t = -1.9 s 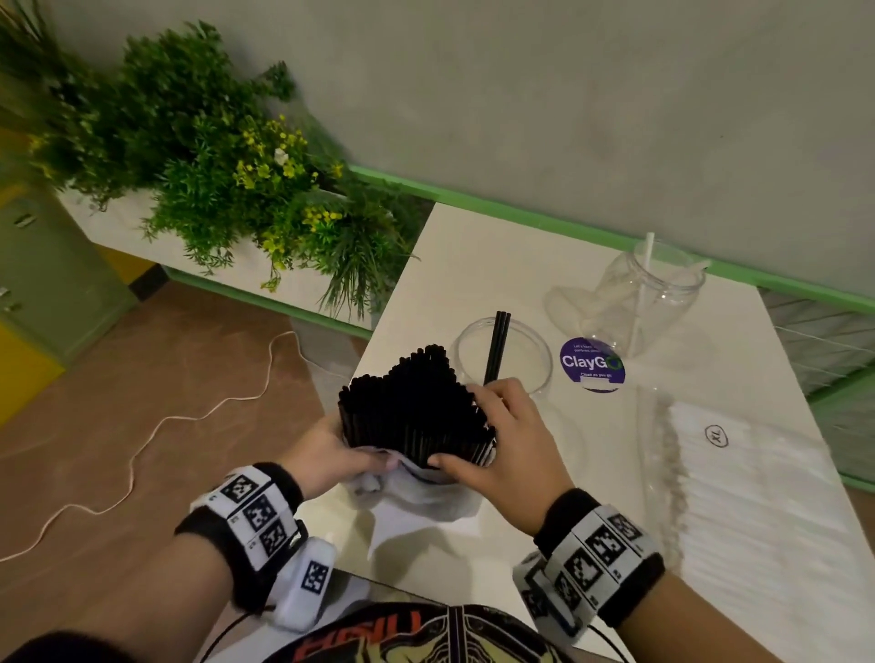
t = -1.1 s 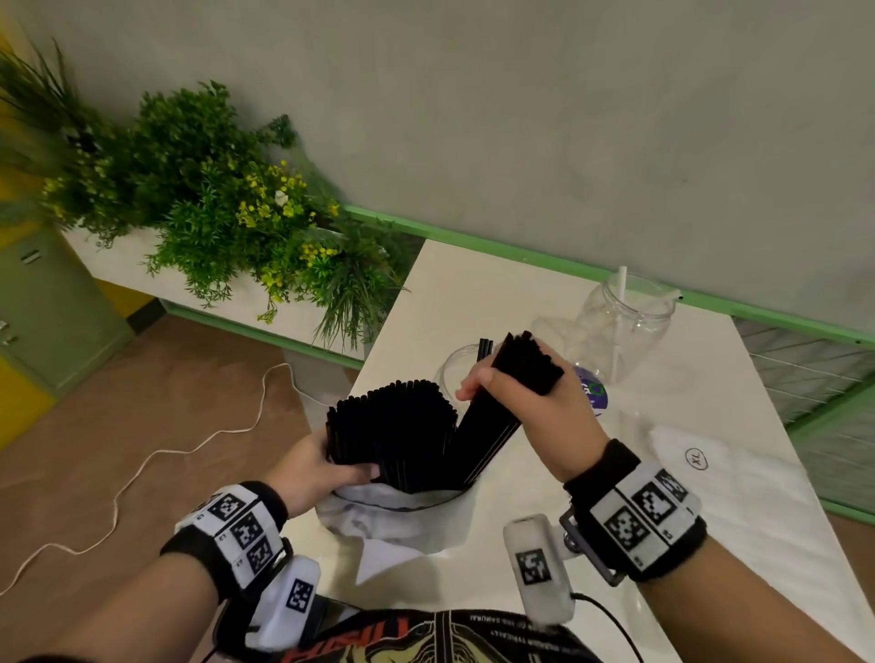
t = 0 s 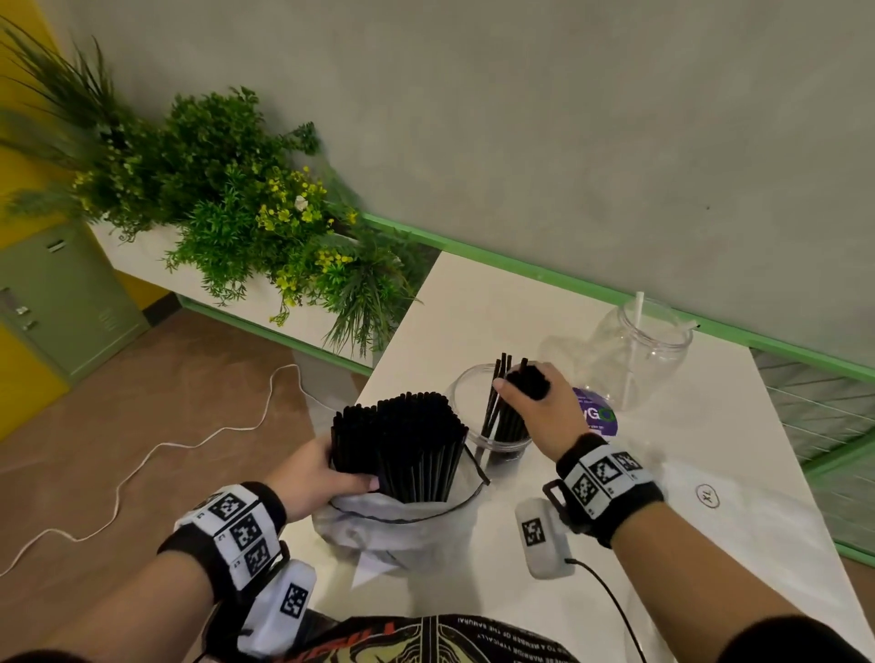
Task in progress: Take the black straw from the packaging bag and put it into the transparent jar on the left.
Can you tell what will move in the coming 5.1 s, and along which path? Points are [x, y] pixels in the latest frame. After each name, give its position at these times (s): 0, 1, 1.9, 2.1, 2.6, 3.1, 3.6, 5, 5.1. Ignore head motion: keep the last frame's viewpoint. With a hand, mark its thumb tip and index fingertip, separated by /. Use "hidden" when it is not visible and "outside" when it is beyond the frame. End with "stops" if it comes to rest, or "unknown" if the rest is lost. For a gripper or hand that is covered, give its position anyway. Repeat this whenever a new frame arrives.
bunch of black straws: [514, 407] [483, 394] stops
bunch of black straws: hidden hidden hidden hidden hidden hidden [414, 436] [563, 330] [550, 340]
left hand: [377, 488]/[368, 451] [373, 487]/[364, 447] [374, 483]/[363, 448] [374, 485]/[364, 453] [356, 480]/[358, 469] [367, 470]/[368, 411] [387, 477]/[380, 429] [404, 448]/[393, 410] [405, 448]/[393, 409]
right hand: [496, 380]/[508, 383] [533, 399]/[527, 385] [517, 372]/[515, 355] [459, 432]/[468, 415] [404, 484]/[417, 432] [413, 472]/[431, 434] [394, 474]/[413, 419] [578, 271]/[584, 260] [558, 285]/[563, 275]

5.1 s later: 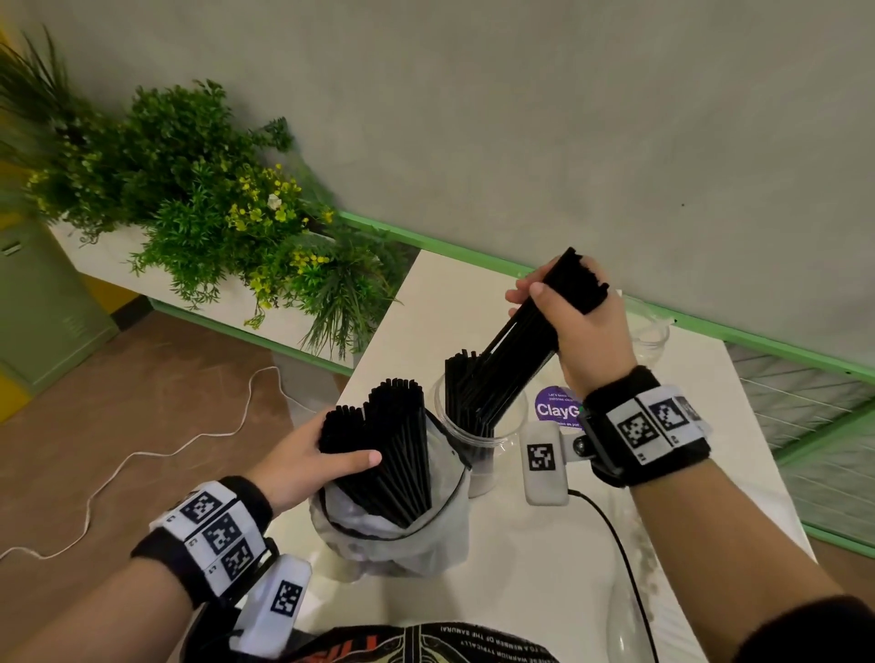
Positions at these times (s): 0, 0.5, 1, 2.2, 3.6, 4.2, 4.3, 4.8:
bunch of black straws: [526, 344] [476, 400] [463, 401] hidden hidden hidden hidden hidden
bunch of black straws: hidden hidden hidden hidden [454, 416] [511, 354] [523, 347] [533, 338]
right hand: [534, 288]/[539, 278] [463, 383]/[471, 363] [449, 389]/[450, 371] [441, 386]/[451, 348] [448, 368]/[452, 337] [535, 270]/[546, 241] [550, 260]/[564, 231] [565, 264]/[581, 237]

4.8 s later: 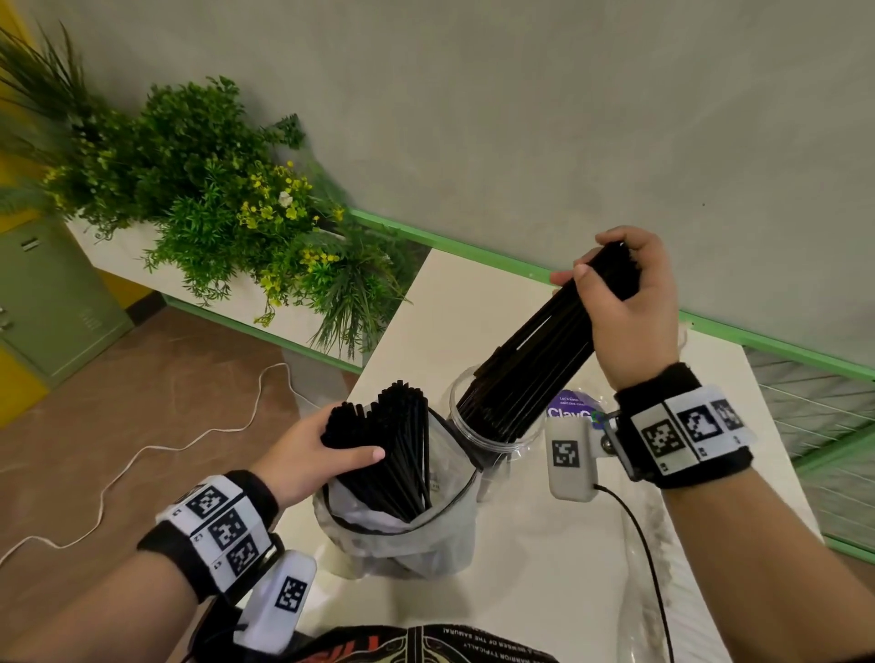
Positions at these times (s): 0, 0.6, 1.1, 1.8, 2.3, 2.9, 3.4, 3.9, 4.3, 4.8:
bunch of black straws: [547, 344] [487, 410] [482, 406] hidden hidden hidden hidden hidden hidden hidden
left hand: [382, 459]/[376, 419] [386, 460]/[376, 418] [381, 458]/[375, 419] [378, 454]/[373, 424] [378, 450]/[372, 419] [379, 453]/[372, 417] [383, 449]/[372, 417] [388, 458]/[372, 425] [378, 457]/[368, 435] [380, 449]/[373, 427]
right hand: [582, 268]/[599, 241] [467, 396]/[471, 393] [490, 387]/[487, 369] [448, 375]/[466, 334] [467, 365]/[477, 353] [472, 356]/[479, 348] [471, 355]/[480, 319] [377, 509]/[419, 413] [385, 494]/[395, 454] [412, 471]/[420, 447]

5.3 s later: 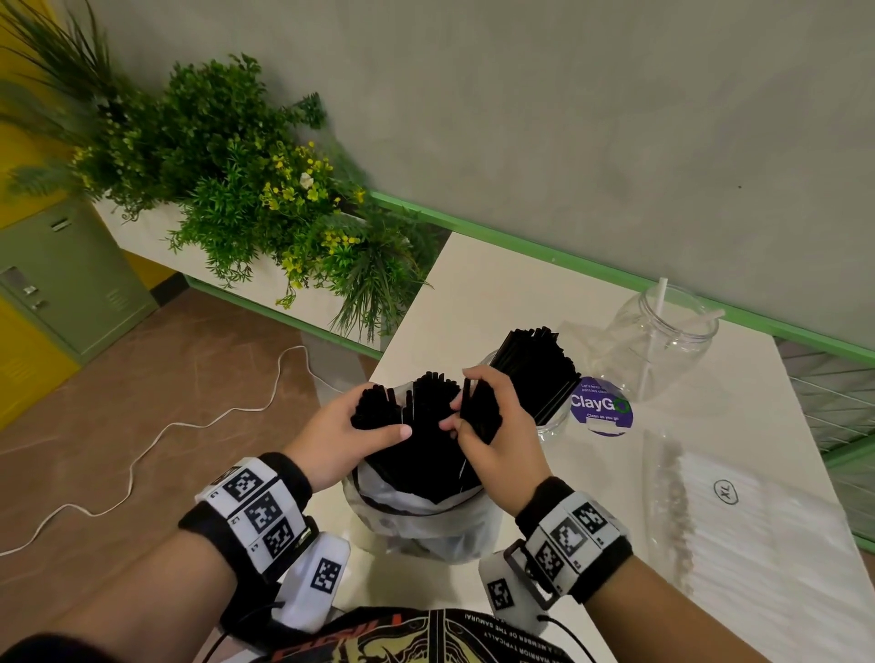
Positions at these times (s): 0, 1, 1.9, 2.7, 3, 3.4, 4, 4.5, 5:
bunch of black straws: [477, 421] [577, 340] [524, 383] [504, 389] hidden hidden hidden hidden hidden
right hand: [466, 421]/[461, 374] [615, 271]/[660, 217] [510, 374]/[517, 341] [491, 379]/[492, 339] [511, 367]/[506, 326] [483, 351]/[494, 336] [506, 344]/[506, 329] [492, 338]/[499, 333] [489, 352]/[490, 322]

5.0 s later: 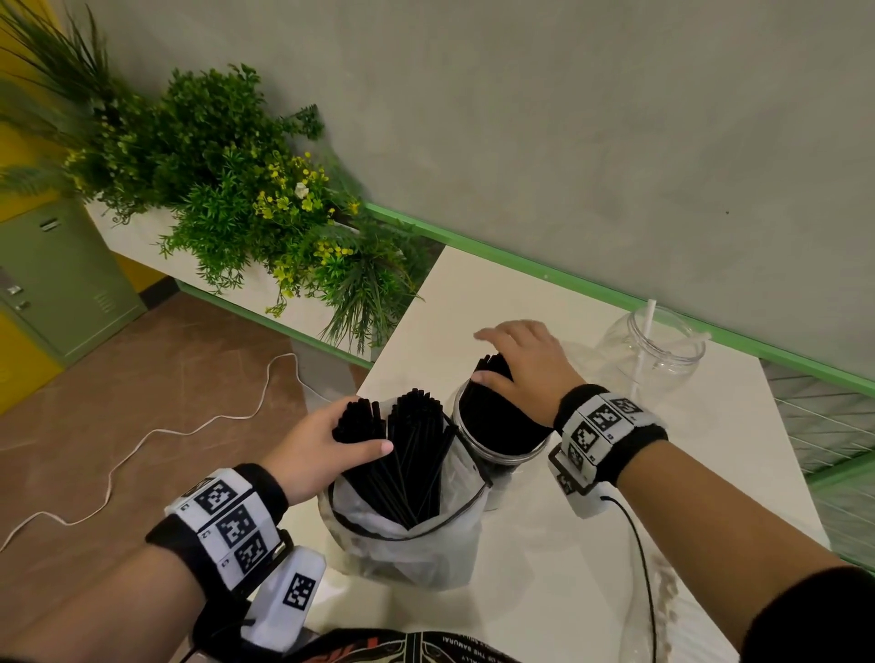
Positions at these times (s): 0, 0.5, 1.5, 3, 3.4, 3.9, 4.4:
bunch of black straws: hidden hidden [432, 453] [578, 344] [555, 375] [508, 411] [502, 414]
left hand: [390, 442]/[387, 415] [386, 456]/[374, 447] [396, 443]/[376, 430] [393, 432]/[383, 417] stops
right hand: [477, 370]/[479, 340] [432, 484]/[448, 453] [405, 462]/[416, 449] [615, 269]/[675, 221] [567, 334]/[608, 296] [492, 394]/[488, 386] [528, 379]/[506, 366]

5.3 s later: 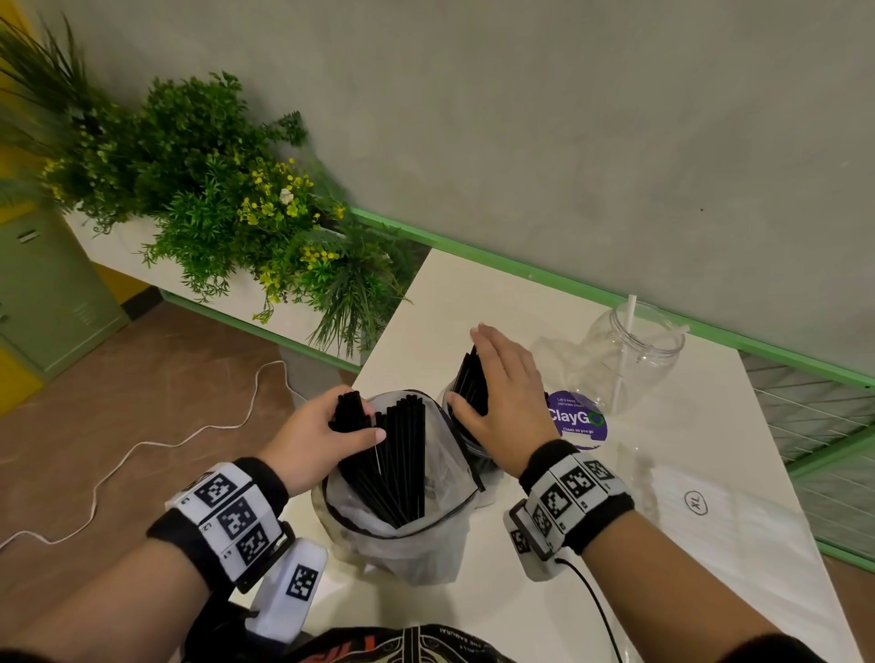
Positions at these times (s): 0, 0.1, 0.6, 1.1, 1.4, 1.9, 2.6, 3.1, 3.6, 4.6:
right hand: [453, 391]/[470, 335] [462, 390]/[456, 358] [493, 403]/[486, 358] [456, 406]/[463, 336] [455, 398]/[471, 357] [450, 395]/[466, 333] [465, 362]/[470, 347] [455, 362]/[461, 350] [485, 395]/[485, 345] [413, 468]/[422, 429]

